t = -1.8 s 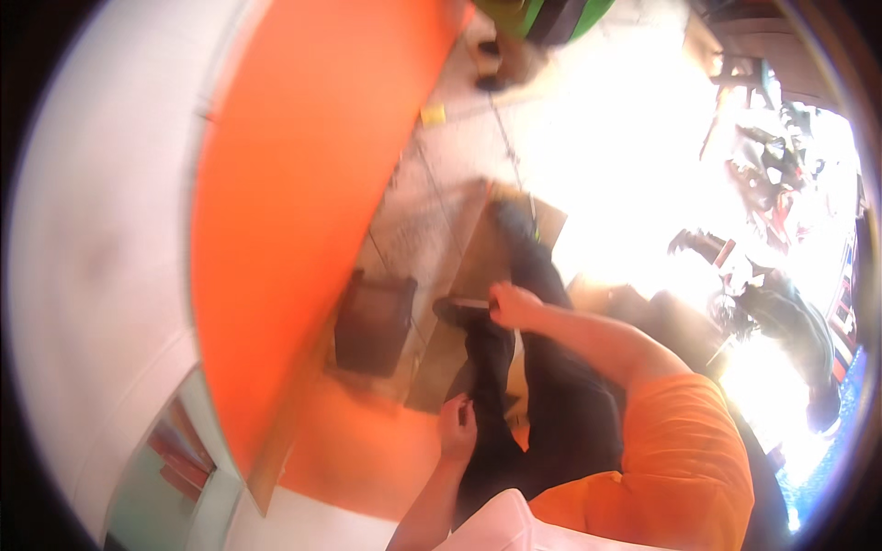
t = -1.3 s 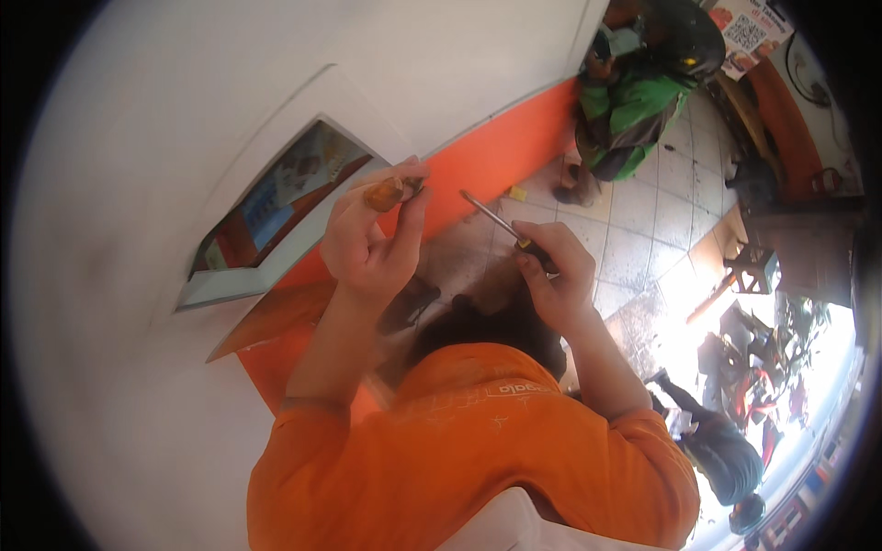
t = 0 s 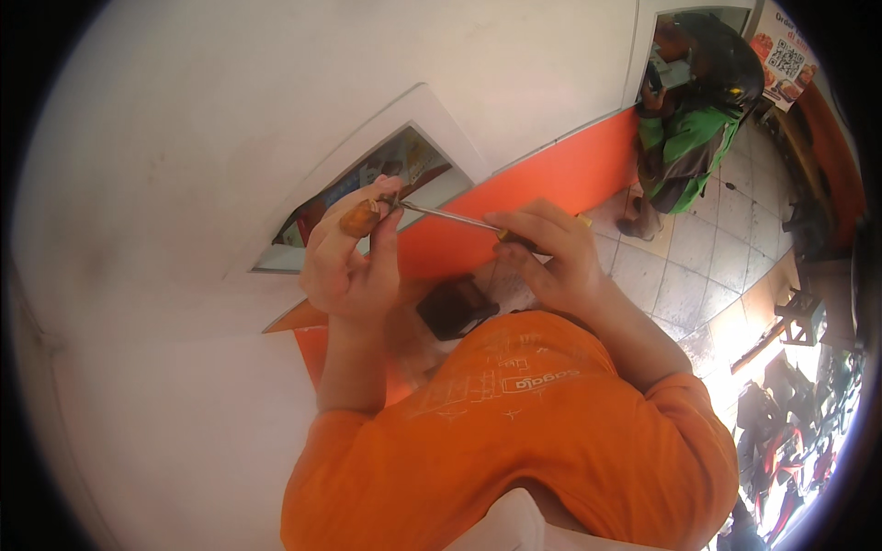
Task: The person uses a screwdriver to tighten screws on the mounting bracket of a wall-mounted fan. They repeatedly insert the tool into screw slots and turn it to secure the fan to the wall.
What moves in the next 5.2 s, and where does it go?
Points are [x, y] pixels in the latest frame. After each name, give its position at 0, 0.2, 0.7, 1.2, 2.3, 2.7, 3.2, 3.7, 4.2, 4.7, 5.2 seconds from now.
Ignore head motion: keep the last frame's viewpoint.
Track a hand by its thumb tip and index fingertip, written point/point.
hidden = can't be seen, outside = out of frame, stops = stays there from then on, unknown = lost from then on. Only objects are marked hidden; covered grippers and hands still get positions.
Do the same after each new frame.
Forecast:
black and yellow handled screwdriver: [485, 226] [484, 228] [453, 226] [451, 213] outside outside hidden hidden hidden hidden hidden
small metal screw with washer: [394, 202] [392, 200] [364, 202] [370, 179] outside outside hidden outside hidden hidden hidden
left hand: [385, 209]/[373, 202] [381, 209]/[373, 200] [361, 211]/[344, 196] [366, 196]/[358, 178] outside outside unknown
right hand: [505, 247]/[491, 217] [501, 250]/[491, 220] [488, 240]/[471, 222] [463, 234]/[457, 209] outside outside outside outside outside unknown

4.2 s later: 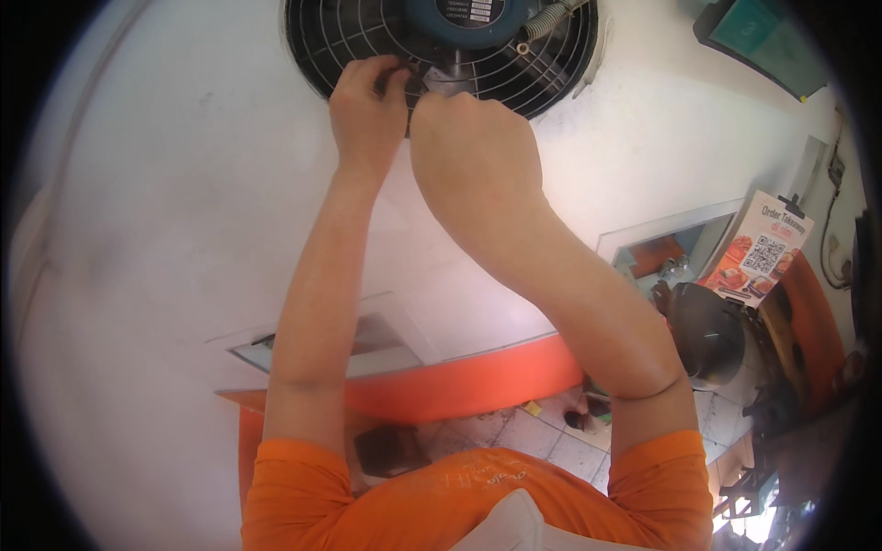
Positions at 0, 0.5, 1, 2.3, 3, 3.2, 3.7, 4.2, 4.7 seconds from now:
black and yellow handled screwdriver: [425, 87] [453, 76] [491, 89] [476, 107] [446, 104] [443, 101] [441, 95] [437, 99] [441, 91]
small metal screw with washer: [413, 69] [443, 68] [445, 66] [445, 69] [421, 72] [424, 69] [421, 70] [422, 71] [424, 61]
left hand: [403, 73]/[399, 67] [330, 115]/[326, 102] [257, 196]/[238, 185] [251, 200]/[234, 189] [408, 78]/[420, 57] [408, 80]/[421, 62] [403, 77]/[418, 60] [392, 74]/[403, 58] [384, 65]/[395, 47]
right hand: [444, 139]/[446, 140] [480, 104]/[486, 96] [489, 105]/[513, 87] [468, 128]/[495, 126] [464, 158]/[463, 161] [463, 163]/[459, 155] [455, 157]/[453, 142] [440, 175]/[443, 143] [432, 180]/[442, 127]

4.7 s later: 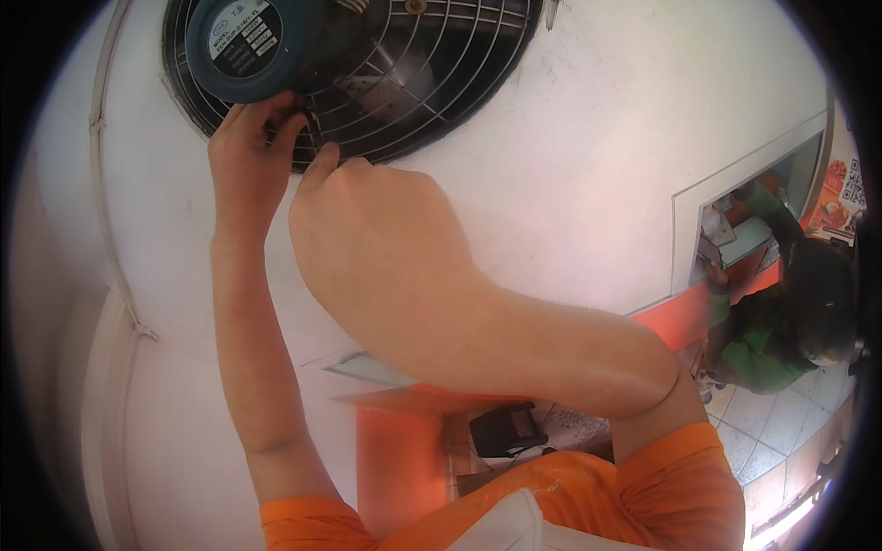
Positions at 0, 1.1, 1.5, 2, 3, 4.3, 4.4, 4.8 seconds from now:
black and yellow handled screwdriver: [320, 139] [440, 196] [522, 325] [559, 404] [561, 404] [318, 117] [310, 117] hidden
left hand: [292, 119]/[287, 98] [305, 118]/[300, 109] [283, 119]/[271, 114] [265, 125]/[253, 126] [278, 122]/[268, 114] [310, 84]/[296, 79] stops
right hand: [354, 242]/[344, 175] [459, 230]/[446, 184] [535, 355]/[524, 315] [566, 422]/[562, 401] [566, 421]/[562, 396] [322, 129]/[348, 121] [316, 129]/[345, 123] [310, 134]/[340, 131]

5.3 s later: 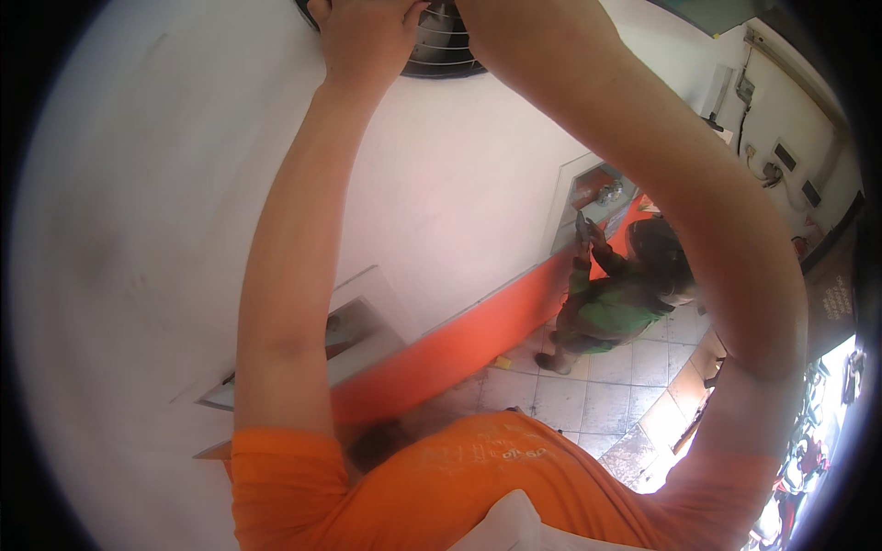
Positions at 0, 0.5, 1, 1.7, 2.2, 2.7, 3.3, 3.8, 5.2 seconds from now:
black and yellow handled screwdriver: hidden hidden hidden [571, 80] [545, 291] [532, 312] [537, 319] [539, 315] [536, 307]
left hand: [417, 5]/outside [426, 3]/outside outside outside outside outside outside outside outside
right hand: [481, 14]/[489, 4] [482, 14]/[486, 12] [503, 26]/[510, 37] [579, 100]/[592, 105] [551, 303]/[550, 291] [539, 324]/[536, 314] [543, 329]/[540, 317] [545, 326]/[543, 314] [544, 318]/[541, 307]

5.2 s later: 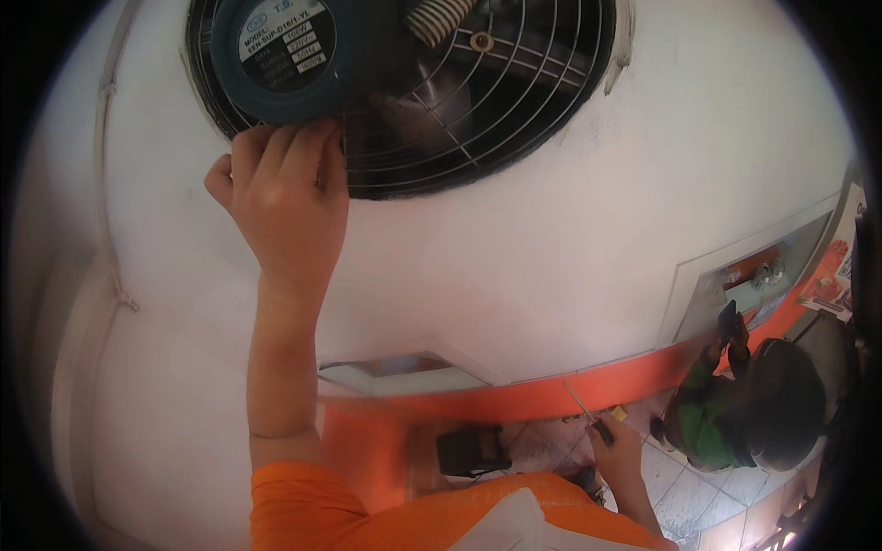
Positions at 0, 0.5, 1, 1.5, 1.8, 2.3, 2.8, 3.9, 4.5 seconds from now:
black and yellow handled screwdriver: [591, 417] [611, 420] [612, 428] [612, 422] [607, 336] [415, 154] [383, 181] hidden hidden
left hand: [329, 136]/[326, 129] [346, 147]/[343, 127] [329, 150]/[325, 140] [332, 136]/[325, 129] [348, 126]/[341, 121] [348, 129]/[339, 116] [341, 128]/[328, 121] [348, 120]/[340, 116] [352, 116]/[341, 110]
right hand: [589, 433]/[598, 418] [607, 438]/[616, 425] [607, 445]/[617, 436] [608, 438]/[618, 426] [605, 365]/[620, 341] [415, 188]/[456, 153] [387, 206]/[434, 201] [374, 196]/[373, 162] [348, 174]/[363, 159]

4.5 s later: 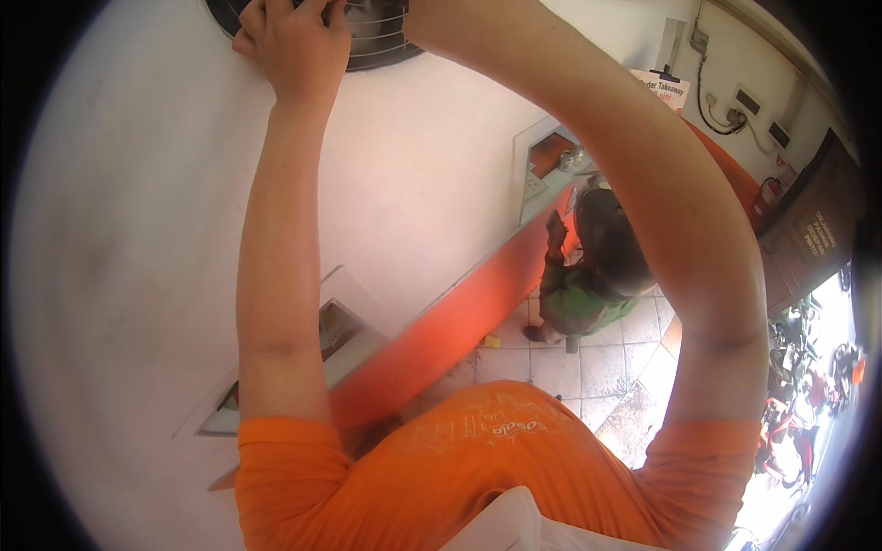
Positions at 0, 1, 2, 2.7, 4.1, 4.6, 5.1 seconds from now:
left hand: [334, 6]/outside outside outside stops

